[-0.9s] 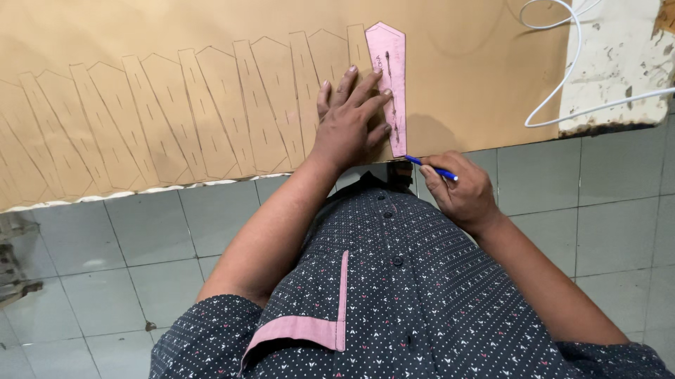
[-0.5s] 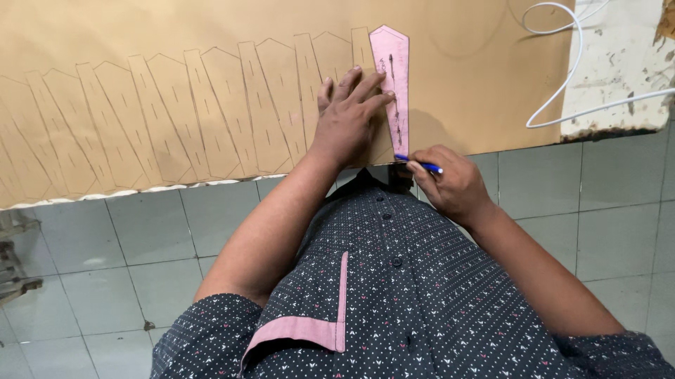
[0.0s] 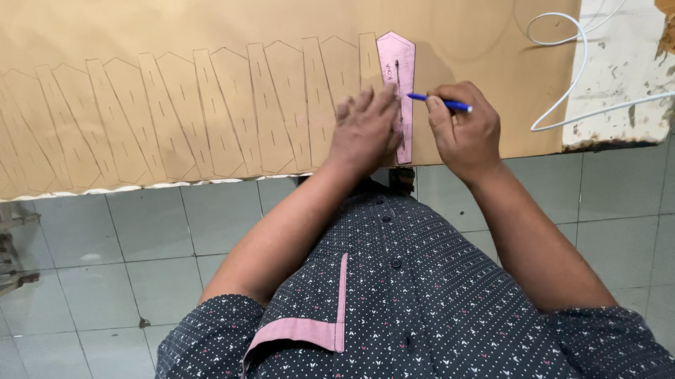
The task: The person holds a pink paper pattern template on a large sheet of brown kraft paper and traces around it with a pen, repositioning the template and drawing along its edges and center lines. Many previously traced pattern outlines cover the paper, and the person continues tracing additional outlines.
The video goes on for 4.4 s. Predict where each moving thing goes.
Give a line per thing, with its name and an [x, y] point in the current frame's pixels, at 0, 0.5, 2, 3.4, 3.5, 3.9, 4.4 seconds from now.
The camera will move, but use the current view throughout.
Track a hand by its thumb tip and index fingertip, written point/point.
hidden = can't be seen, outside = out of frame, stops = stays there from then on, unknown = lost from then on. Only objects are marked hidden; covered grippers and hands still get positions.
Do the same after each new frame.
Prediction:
pink paper pattern template: [401, 95] [401, 95] [401, 95] [406, 79] [415, 80] [419, 107] [421, 99]
blue pen: [440, 102] [407, 74] [424, 120] [430, 152] [431, 153] [463, 148] [461, 139]
left hand: [395, 133]/[393, 100] [400, 141]/[403, 128] [396, 137]/[388, 125] [401, 128]/[383, 102] [402, 127]/[398, 114] [395, 107]/[415, 87] [406, 136]/[408, 88]
right hand: [431, 99]/[436, 96] [396, 74]/[403, 68] [414, 121]/[420, 117] [425, 139]/[411, 137] [427, 140]/[413, 138] [441, 147]/[440, 145] [432, 138]/[441, 134]

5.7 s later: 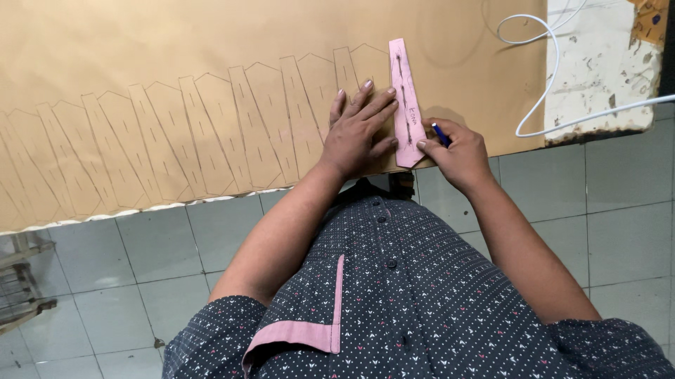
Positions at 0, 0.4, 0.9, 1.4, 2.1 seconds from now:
blue pen: [445, 141] [445, 140] [443, 140] [441, 141] [445, 123]
left hand: [395, 143]/[395, 104] [395, 143]/[394, 103] [394, 145]/[396, 108] [394, 145]/[395, 109] [393, 147]/[397, 124]
right hand: [422, 143]/[427, 124] [422, 143]/[426, 123] [420, 143]/[424, 124] [420, 143]/[424, 124] [431, 120]/[426, 107]

